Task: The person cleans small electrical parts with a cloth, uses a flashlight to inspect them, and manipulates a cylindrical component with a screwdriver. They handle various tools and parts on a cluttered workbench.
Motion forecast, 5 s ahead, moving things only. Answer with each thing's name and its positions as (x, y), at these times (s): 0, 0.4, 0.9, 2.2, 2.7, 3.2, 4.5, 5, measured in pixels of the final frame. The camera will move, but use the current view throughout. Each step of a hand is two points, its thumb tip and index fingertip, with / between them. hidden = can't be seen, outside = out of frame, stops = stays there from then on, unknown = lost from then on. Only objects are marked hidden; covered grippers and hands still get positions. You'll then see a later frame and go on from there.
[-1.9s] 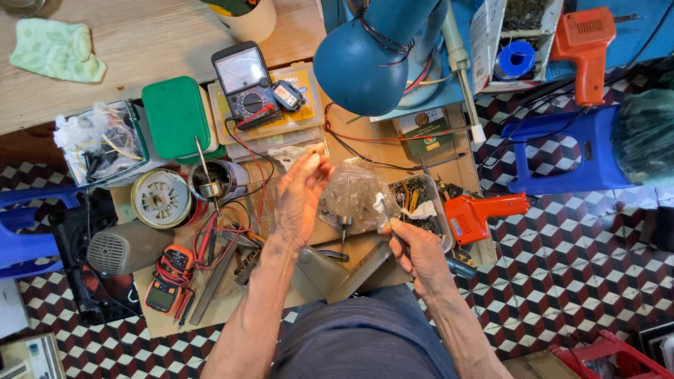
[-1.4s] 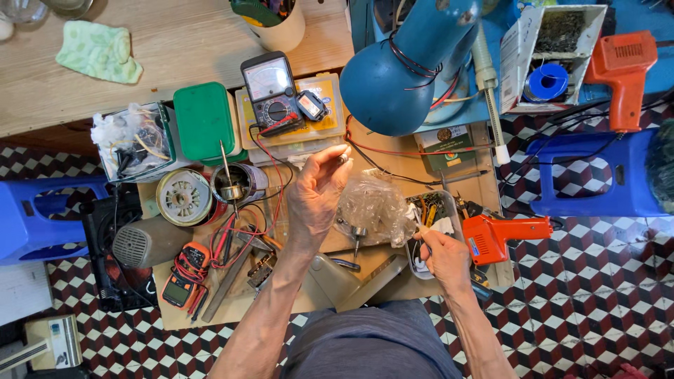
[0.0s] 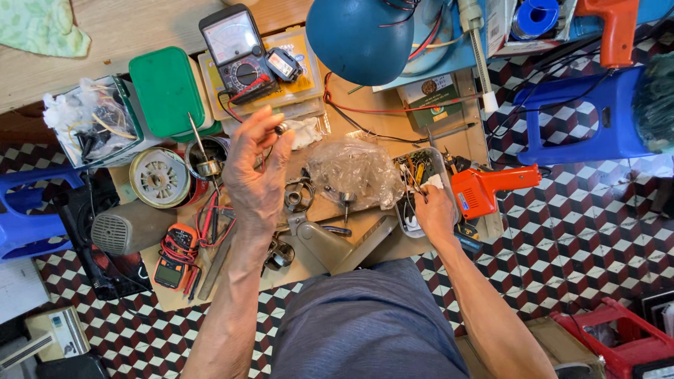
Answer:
black and gold headlamp flashlight: (282, 64) (282, 64) (282, 64) (265, 79) (331, 158) (368, 174) (364, 174) (363, 172)
small metal bushing: (281, 128) (230, 154) (245, 172) (232, 214) (279, 182) (319, 179) (328, 181) (326, 178)
left hand: (291, 138)/(278, 118) (239, 162)/(226, 142) (252, 182)/(242, 165) (240, 222)/(228, 204) (287, 190)/(272, 171) (329, 193)/(314, 171) (337, 193)/(318, 175) (334, 187)/(317, 173)
right hand: (417, 195)/(424, 190) (419, 200)/(431, 188) (397, 205)/(409, 177) (271, 92)/(270, 55) (353, 150)/(347, 139) (394, 159)/(380, 146) (390, 158)/(373, 149) (388, 156)/(372, 147)

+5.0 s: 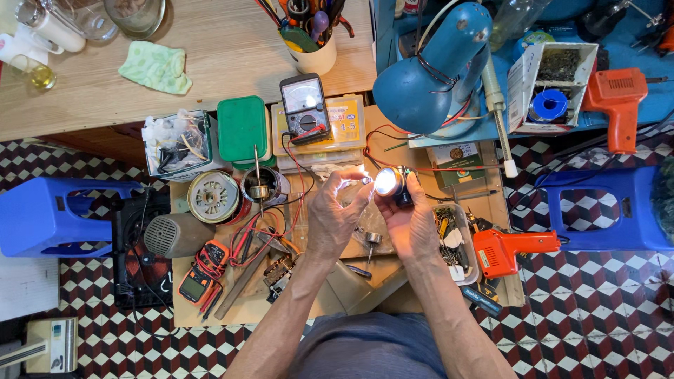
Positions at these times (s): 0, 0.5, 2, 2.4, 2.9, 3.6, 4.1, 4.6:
black and gold headlamp flashlight: (394, 184) (393, 184) (393, 183) (392, 182) (381, 184) (329, 115) (327, 116) (355, 175)
small metal bushing: (366, 180) (365, 179) (365, 176) (364, 176) (308, 204) (261, 266) (296, 207) hidden
left hand: (372, 186)/(360, 176) (374, 184)/(356, 180) (367, 185)/(362, 170) (365, 184)/(361, 168) (310, 210)/(305, 202) (261, 272)/(260, 273) (300, 210)/(295, 203) (308, 199)/(307, 191)
right hand: (414, 179)/(401, 175) (414, 179)/(400, 177) (413, 177)/(402, 176) (413, 177)/(402, 175) (382, 177)/(393, 162) (323, 127)/(329, 99) (321, 129)/(332, 99) (365, 174)/(364, 164)

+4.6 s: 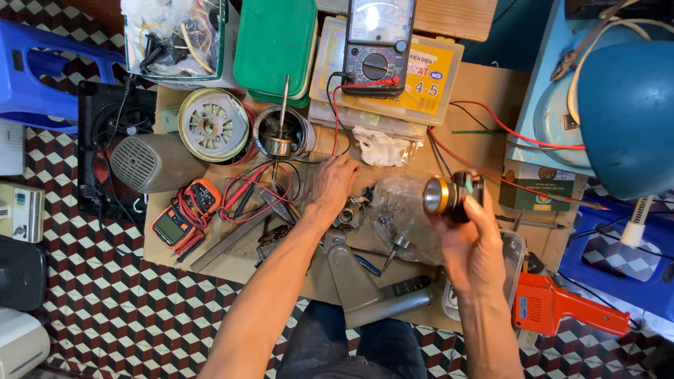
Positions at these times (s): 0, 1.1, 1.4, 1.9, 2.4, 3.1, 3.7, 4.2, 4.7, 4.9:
black and gold headlamp flashlight: (453, 197) (516, 235) (517, 234) (514, 233) (512, 234) (487, 133) (430, 94) (445, 101) stops
metal motor rotor with shaft: (400, 242) (400, 242) (400, 242) (400, 242) (400, 242) (400, 242) (400, 242) (400, 242) (413, 249) (417, 252)
small metal bushing: (356, 168) (505, 237) (510, 242) (511, 247) (506, 248) (361, 193) (358, 189) (368, 190) stops
left hand: (356, 175)/(357, 165) (495, 243)/(492, 210) (498, 245)/(498, 210) (503, 248)/(503, 214) (503, 250)/(501, 212) (361, 197)/(359, 186) (358, 195)/(359, 185) (350, 199)/(351, 178) (350, 196)/(349, 186) (353, 199)/(344, 193)
right hand: (472, 206)/(470, 182) (550, 244)/(530, 225) (553, 245)/(530, 224) (552, 245)/(528, 224) (549, 245)/(526, 224) (467, 136)/(519, 110) (419, 110)/(443, 74) (473, 232)/(470, 224) (404, 247)/(427, 246) (407, 251)/(423, 257)

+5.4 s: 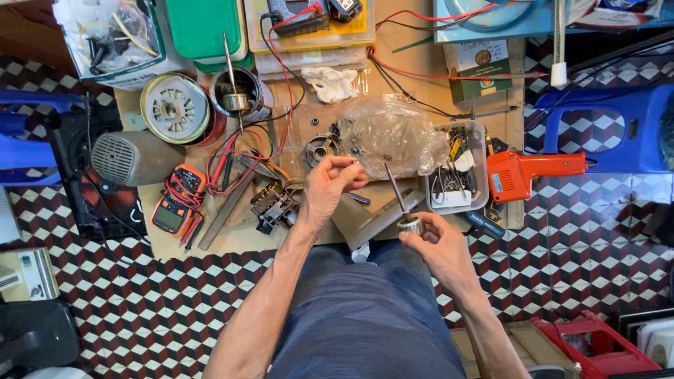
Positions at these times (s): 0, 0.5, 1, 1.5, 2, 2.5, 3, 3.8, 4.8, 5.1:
metal motor rotor with shaft: (409, 223) (419, 230) (419, 222) (423, 215) (421, 218) (412, 216) (405, 218) (391, 215) (390, 206) (390, 206)
small metal bushing: (355, 162) (354, 178) (349, 174) (346, 171) (348, 174) (348, 177) (349, 180) (348, 181) (368, 189) (371, 192)
left hand: (354, 167)/(354, 161) (343, 181)/(355, 177) (334, 176)/(346, 172) (340, 182)/(347, 162) (342, 184)/(349, 165) (340, 177)/(349, 169) (340, 176)/(351, 169) (336, 180)/(352, 174) (355, 188)/(370, 180) (357, 189)/(370, 180)
right hand: (403, 235)/(410, 217) (414, 253)/(423, 218) (412, 246)/(418, 209) (416, 239)/(422, 202) (413, 240)/(418, 202) (407, 235)/(410, 204) (401, 232)/(400, 210) (392, 218)/(382, 217) (391, 213)/(382, 204) (390, 216)/(383, 201)

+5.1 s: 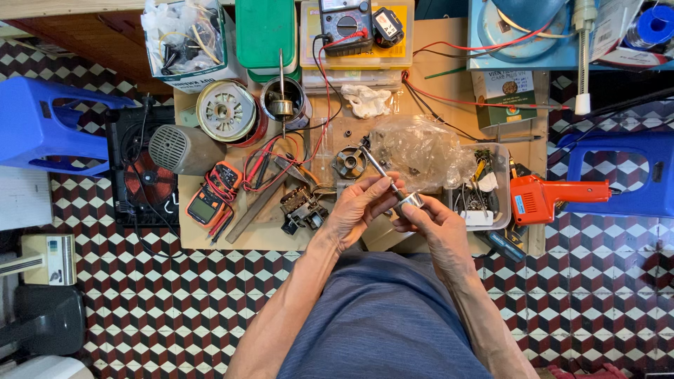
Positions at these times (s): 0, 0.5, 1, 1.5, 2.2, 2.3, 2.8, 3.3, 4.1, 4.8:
metal motor rotor with shaft: (410, 203) (413, 202) (424, 199) (471, 177) (496, 143) (499, 143) (507, 137) (502, 143) stops
small metal bushing: (394, 187) (398, 188) (406, 190) (454, 178) (483, 156) (486, 154) (482, 152) (482, 151) (480, 152) (469, 140)
left hand: (382, 182)/(393, 177) (386, 186)/(401, 181) (393, 188)/(404, 181) (440, 185)/(447, 173) (484, 168)/(475, 153) (485, 165)/(477, 152) (486, 161)/(476, 145) (484, 159)/(477, 146) (482, 158)/(478, 149) (444, 156)/(429, 145)
right hand: (410, 209)/(404, 198) (412, 208)/(405, 197) (436, 203)/(431, 189) (476, 187)/(473, 168) (497, 146)/(488, 140) (503, 143)/(492, 140) (514, 137)/(498, 137) (510, 139)/(494, 141) (506, 142)/(491, 145) (516, 143)/(497, 142)

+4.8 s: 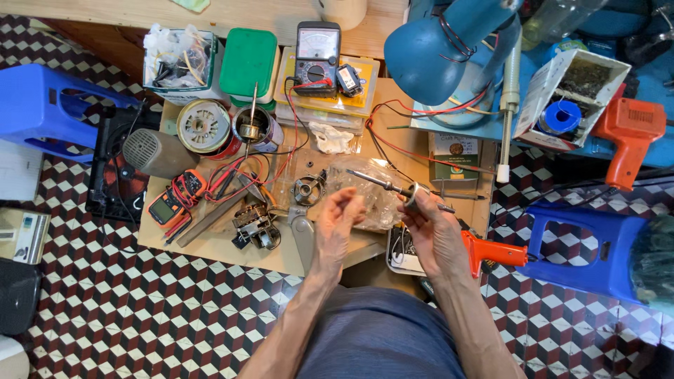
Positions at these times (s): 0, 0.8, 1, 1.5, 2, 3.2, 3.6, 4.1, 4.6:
metal motor rotor with shaft: (415, 196) (378, 216) (375, 216) (376, 217) (374, 217) (378, 212) (376, 213) (361, 220) (364, 224)
small metal bushing: (389, 186) (370, 203) (368, 205) (367, 205) (365, 205) (380, 189) (379, 189) (376, 201) (386, 210)
left hand: (357, 196)/(355, 185) (360, 198)/(369, 193) (358, 199)/(372, 197) (355, 197)/(367, 198) (354, 196)/(368, 198) (379, 222)/(374, 200) (379, 223)/(374, 196) (373, 230)/(366, 201) (381, 221)/(370, 211)
right hand: (424, 196)/(416, 194) (379, 219)/(371, 217) (377, 219)/(369, 217) (376, 220)/(370, 211) (374, 220)/(368, 213) (391, 212)/(376, 212) (391, 214)/(373, 212) (399, 200)/(389, 198) (396, 209)/(390, 205)

